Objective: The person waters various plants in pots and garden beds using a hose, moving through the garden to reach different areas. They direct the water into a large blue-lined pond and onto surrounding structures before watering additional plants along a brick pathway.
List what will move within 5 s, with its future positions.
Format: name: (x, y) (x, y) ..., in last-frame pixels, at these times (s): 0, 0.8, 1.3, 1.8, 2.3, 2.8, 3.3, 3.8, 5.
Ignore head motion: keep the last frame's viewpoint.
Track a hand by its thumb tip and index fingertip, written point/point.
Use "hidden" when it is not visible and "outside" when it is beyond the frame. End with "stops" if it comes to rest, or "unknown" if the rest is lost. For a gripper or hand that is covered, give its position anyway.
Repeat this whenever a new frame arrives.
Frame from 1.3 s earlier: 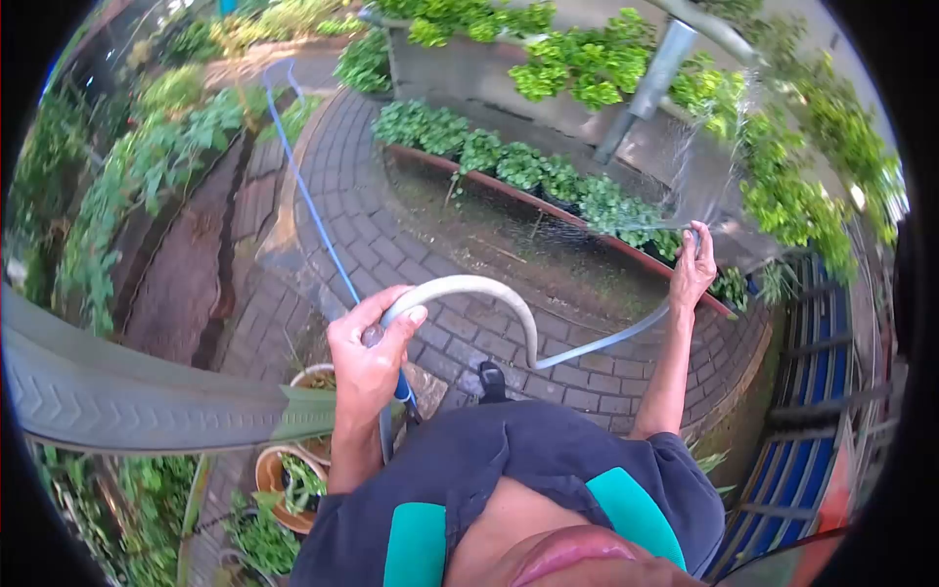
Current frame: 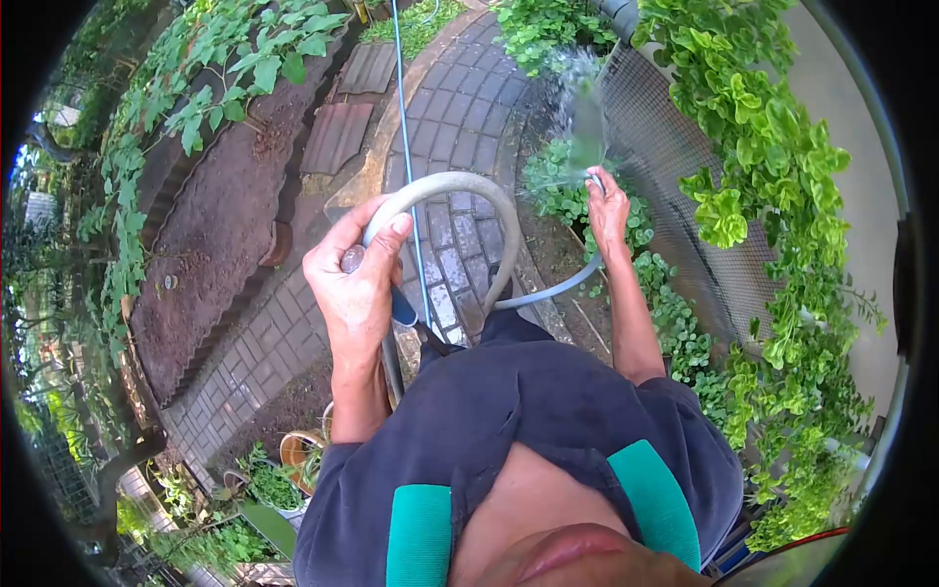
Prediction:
long blue-grey garden hose: (509, 249) (390, 7) outside outside outside outside outside outside outside
blue-handled garden knife: (403, 311) outside outside outside outside outside outside outside outside
left hand: (405, 216)/(391, 196) outside outside outside outside outside outside outside outside
right hand: (592, 183)/(592, 173) (512, 26)/(514, 23) outside outside outside outside outside/(392, 2) outside outside

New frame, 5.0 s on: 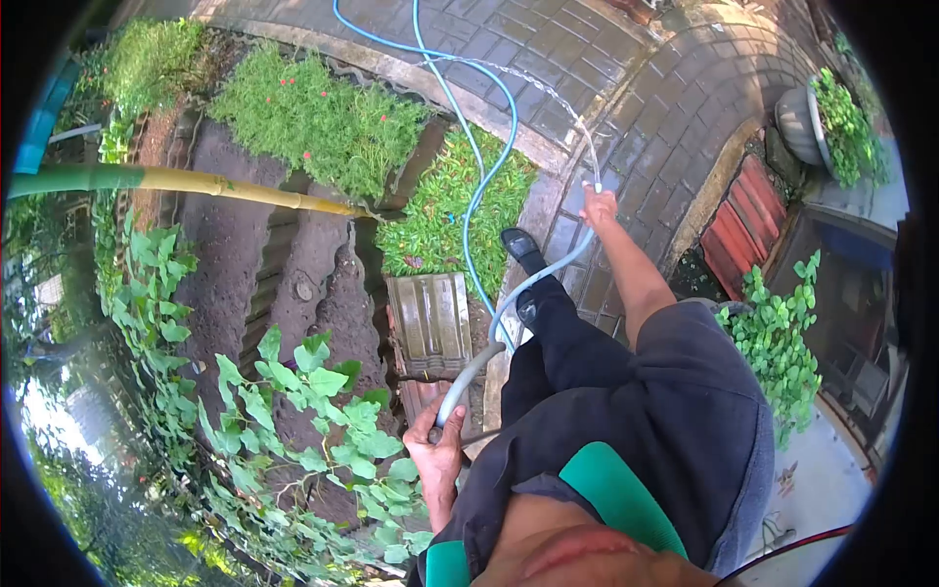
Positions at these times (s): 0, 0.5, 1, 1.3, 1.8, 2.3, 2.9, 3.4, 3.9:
long blue-grey garden hose: (499, 316) (650, 357) (790, 188) (841, 81) hidden hidden hidden hidden hidden
blue-handled garden knife: (458, 455) (504, 502) hidden hidden hidden hidden hidden hidden hidden
left hand: (459, 409)/(449, 401) (528, 451)/(518, 438) unknown
right hand: (583, 177)/(584, 201) (776, 230)/(759, 238) (801, 234)/(791, 230) (836, 204)/(832, 200) (870, 154)/(868, 150) unknown

